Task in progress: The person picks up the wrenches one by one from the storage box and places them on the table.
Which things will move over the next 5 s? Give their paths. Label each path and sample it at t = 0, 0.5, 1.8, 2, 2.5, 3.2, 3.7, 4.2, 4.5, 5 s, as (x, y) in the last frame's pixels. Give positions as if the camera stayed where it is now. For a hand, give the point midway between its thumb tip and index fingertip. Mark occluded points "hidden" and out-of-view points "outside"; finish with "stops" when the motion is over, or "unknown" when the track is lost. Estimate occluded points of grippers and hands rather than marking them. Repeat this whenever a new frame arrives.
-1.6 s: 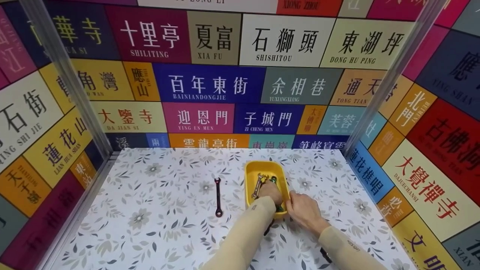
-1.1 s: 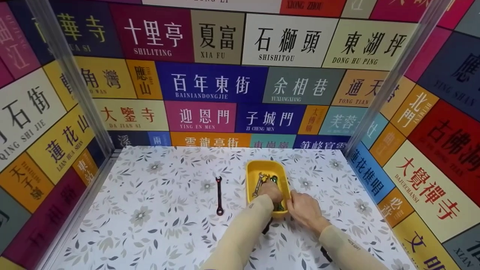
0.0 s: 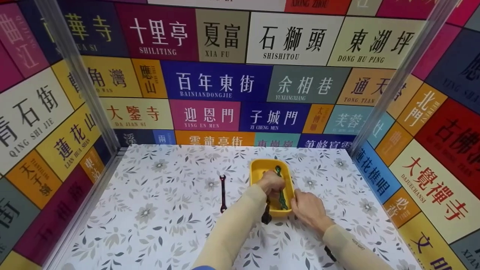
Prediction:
green combination wrench: (281, 185) (281, 178) (265, 174) (262, 173) (253, 172) (244, 175) (236, 177) (224, 178) (218, 180) (212, 188)
left hand: (285, 181) (287, 173) (271, 169) (268, 169) (258, 168) (250, 171) (242, 171) (230, 172) (224, 175) (217, 182)

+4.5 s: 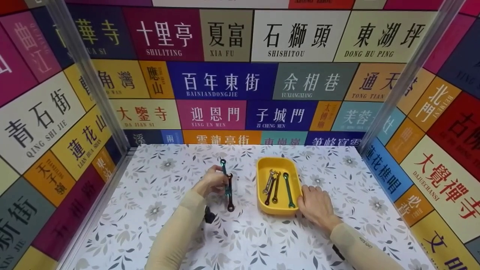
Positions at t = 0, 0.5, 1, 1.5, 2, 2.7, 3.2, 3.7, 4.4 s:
green combination wrench: (225, 178) (219, 187) (218, 191) stops
left hand: (231, 173) (224, 180) (222, 186) (224, 187) (223, 188) (224, 186) (228, 183) (236, 179) (245, 180)

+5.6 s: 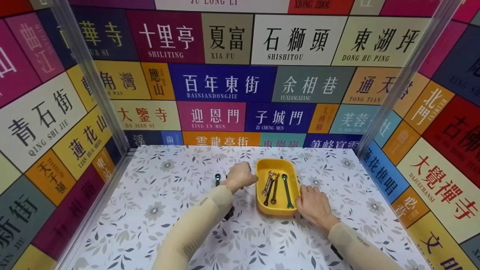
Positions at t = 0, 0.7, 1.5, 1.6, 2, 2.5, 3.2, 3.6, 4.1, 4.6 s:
left hand: (258, 173) (267, 174) (277, 177) (278, 177) (284, 179) (287, 180) (289, 182) (293, 185) (295, 188) (294, 189)

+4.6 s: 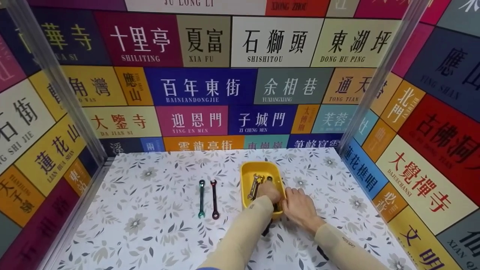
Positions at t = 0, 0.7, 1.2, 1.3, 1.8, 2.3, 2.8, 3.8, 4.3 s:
green combination wrench: (272, 194) (271, 193) (271, 191) (271, 190) (271, 185) (271, 182) (266, 180) (250, 179) (245, 177)
left hand: (279, 191) (279, 191) (277, 191) (277, 190) (276, 184) (276, 180) (272, 178) (257, 175) (251, 173)

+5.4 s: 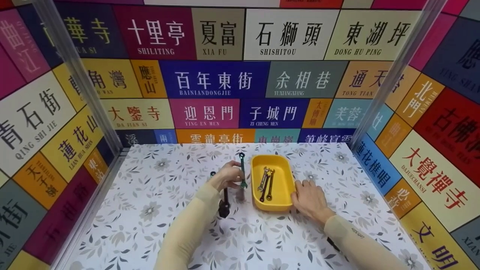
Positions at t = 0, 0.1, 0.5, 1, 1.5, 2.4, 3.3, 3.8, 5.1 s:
green combination wrench: (243, 171) (242, 171) (237, 173) (231, 176) (225, 180) (217, 185) (209, 186) (202, 188) (200, 189)
left hand: (248, 169) (247, 169) (242, 171) (236, 174) (230, 178) (222, 183) (214, 183) (207, 185) (203, 192)

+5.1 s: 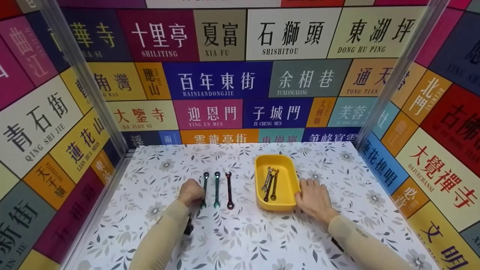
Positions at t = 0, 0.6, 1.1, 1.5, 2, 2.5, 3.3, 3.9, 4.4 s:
left hand: (207, 192) (213, 187) (223, 184) (232, 183) (242, 184) (250, 183) (261, 180) stops
right hand: (304, 186) (303, 186) (303, 185) (303, 185) (303, 185) (303, 184) (303, 186) (299, 173) (290, 168)

